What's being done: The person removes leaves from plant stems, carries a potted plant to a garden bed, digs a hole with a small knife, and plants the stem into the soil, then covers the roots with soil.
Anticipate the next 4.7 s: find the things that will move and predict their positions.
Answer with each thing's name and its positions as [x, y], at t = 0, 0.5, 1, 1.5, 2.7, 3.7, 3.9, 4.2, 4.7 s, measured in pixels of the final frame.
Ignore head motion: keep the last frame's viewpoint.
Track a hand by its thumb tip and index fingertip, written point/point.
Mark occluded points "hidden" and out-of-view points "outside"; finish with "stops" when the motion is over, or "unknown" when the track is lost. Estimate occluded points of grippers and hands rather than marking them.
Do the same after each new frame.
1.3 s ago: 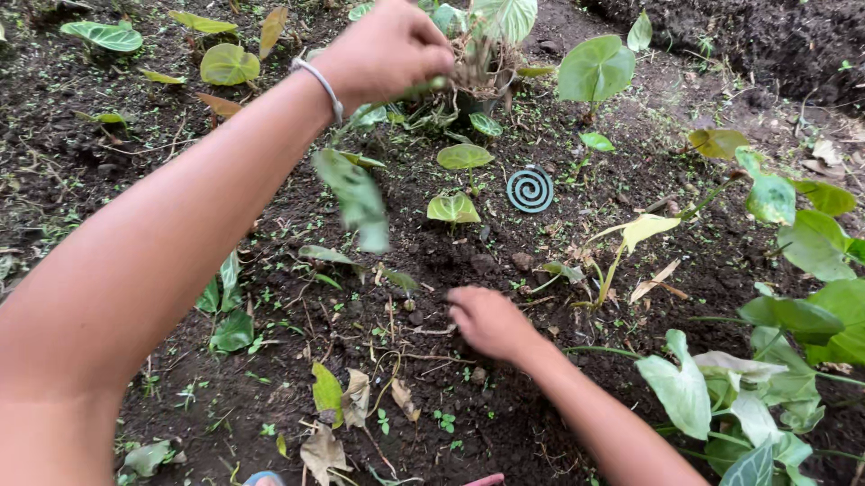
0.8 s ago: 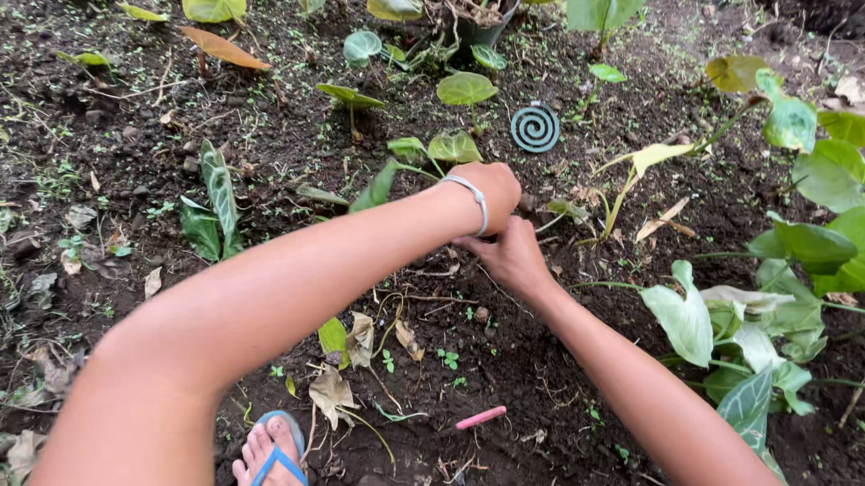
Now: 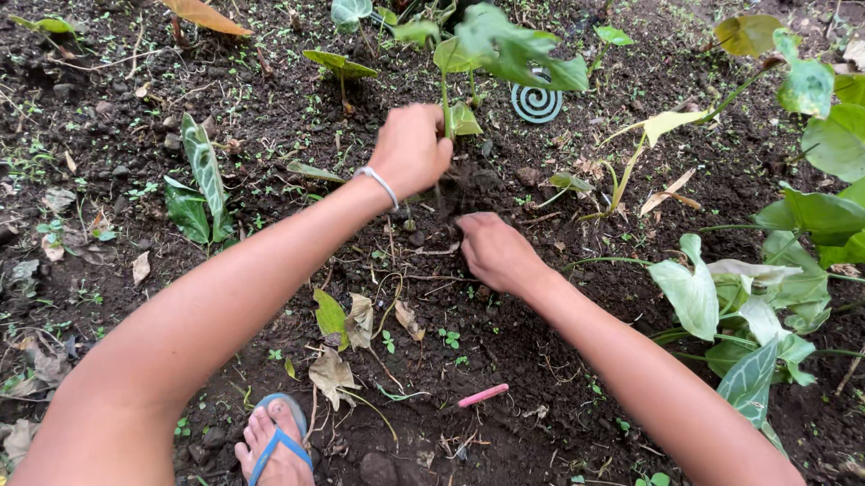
monstera cutting with perforated green leaves: [459, 68] [487, 154] [504, 151] [488, 170] [469, 188] [451, 170] [453, 161] [451, 172] [447, 171]
left hand: [447, 144]/[445, 136] [468, 171]/[462, 166] [454, 182]/[450, 172] [465, 196]/[456, 189] [450, 217]/[440, 171] [448, 203]/[451, 195] [432, 204]/[448, 197] [429, 212]/[438, 200] [445, 191]/[446, 191]
right hand: [467, 232]/[465, 214] [445, 230]/[461, 221] [433, 246]/[458, 219] [440, 250]/[464, 230] [483, 221]/[486, 186] [462, 239]/[454, 220] [453, 229]/[447, 214] [448, 235]/[475, 191] [450, 226]/[474, 186]

